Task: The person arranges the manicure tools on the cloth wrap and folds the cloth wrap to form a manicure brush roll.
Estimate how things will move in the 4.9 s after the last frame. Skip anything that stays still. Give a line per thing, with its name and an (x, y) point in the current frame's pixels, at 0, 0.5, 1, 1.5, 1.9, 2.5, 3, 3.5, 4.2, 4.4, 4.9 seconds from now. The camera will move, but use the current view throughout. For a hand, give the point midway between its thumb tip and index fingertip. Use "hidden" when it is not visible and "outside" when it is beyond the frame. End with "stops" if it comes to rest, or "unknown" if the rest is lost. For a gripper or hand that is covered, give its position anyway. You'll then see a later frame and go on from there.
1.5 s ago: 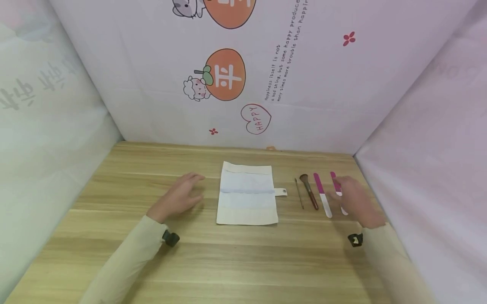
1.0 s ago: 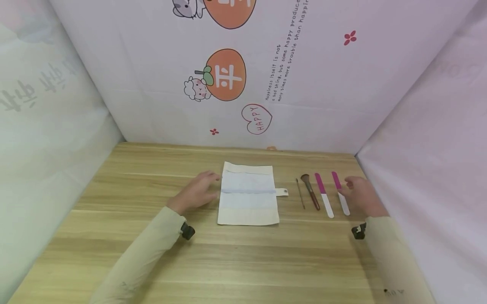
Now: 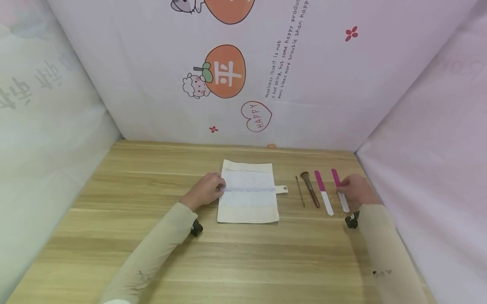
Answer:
pink and white nail file: (340, 190) (340, 190) (339, 187) (324, 175) (298, 164) (256, 154) (235, 157) (227, 162) (226, 173) (225, 177) (225, 180)
right hand: (343, 188) (345, 190) (345, 188) (328, 174) (301, 163) (261, 153) (240, 156) (233, 162) (233, 173) (233, 177) (232, 179)

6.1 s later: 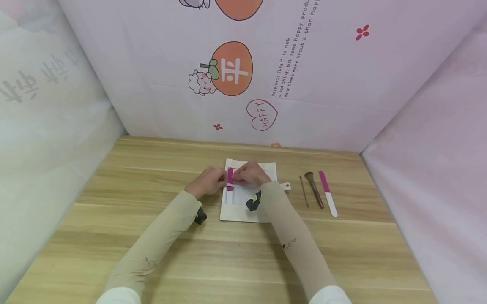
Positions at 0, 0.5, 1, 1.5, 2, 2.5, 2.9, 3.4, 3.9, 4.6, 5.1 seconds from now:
pink and white nail file: (328, 193) (328, 193) (328, 193) (328, 193) (328, 193) (328, 193) (328, 193) (328, 192) (329, 187) (298, 171) (265, 167)
left hand: (231, 184) (232, 184) (238, 186) stops
right hand: (238, 177) (240, 177) (284, 163) (336, 172) (337, 181) (331, 187) (330, 188) (331, 187) (333, 182) (300, 164) (267, 159)

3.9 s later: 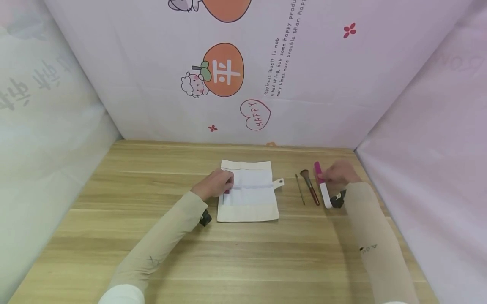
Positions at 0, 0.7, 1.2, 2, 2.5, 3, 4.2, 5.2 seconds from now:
pink and white nail file: (323, 184) (291, 169) (259, 166) (241, 158) (242, 159) (237, 169) (236, 184) (238, 193)
right hand: (327, 179) (294, 162) (262, 158) (247, 151) (250, 152) (244, 162) (243, 169) (249, 174)

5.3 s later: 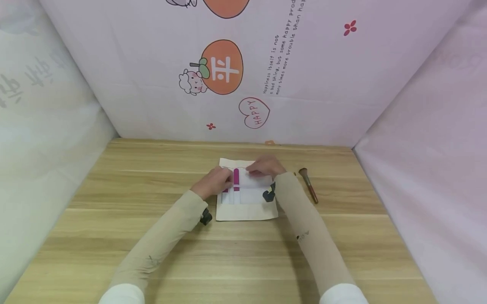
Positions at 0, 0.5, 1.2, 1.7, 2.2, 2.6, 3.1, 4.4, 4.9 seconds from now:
brown-handled brush: (309, 186) (309, 186) (309, 186) (309, 186) (309, 187) (306, 180) (286, 164) (243, 164) (242, 172)
left hand: (238, 185) (242, 184) (247, 186) (247, 187) (248, 185) stops
right hand: (253, 169) (294, 165) (319, 177) (314, 179) (311, 180) (309, 173) (289, 156) (248, 156) (245, 163)

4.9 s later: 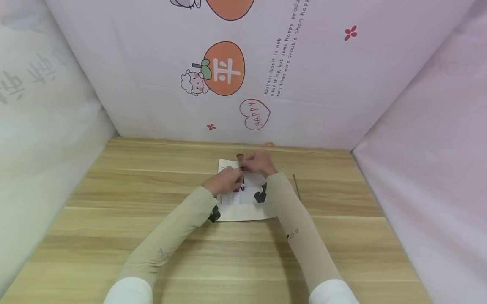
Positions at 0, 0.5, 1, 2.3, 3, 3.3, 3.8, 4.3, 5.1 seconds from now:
brown-handled brush: (242, 172) (243, 180) (245, 187) (243, 191) (244, 195) stops
left hand: (245, 184) (246, 185) (246, 185) (245, 184) (245, 183) (251, 183) (254, 187) (256, 187) (252, 184)
right hand: (245, 164) (248, 171) (251, 176) (248, 177) (263, 170) (288, 168) (306, 178) (302, 182) (300, 182)

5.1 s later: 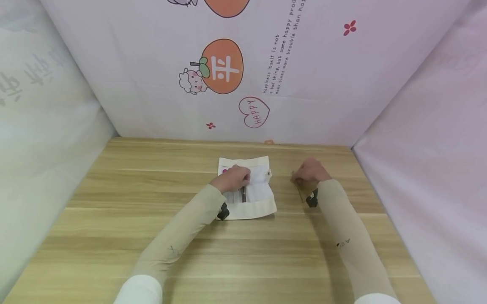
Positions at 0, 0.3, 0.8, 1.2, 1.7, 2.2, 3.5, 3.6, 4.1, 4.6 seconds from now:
thin metal cuticle pusher: (296, 186) (298, 178) (286, 167) (267, 159) (253, 161) (251, 164) (251, 185) stops
right hand: (301, 179) (302, 170) (290, 158) (269, 149) (258, 152) (257, 155) (254, 173) stops

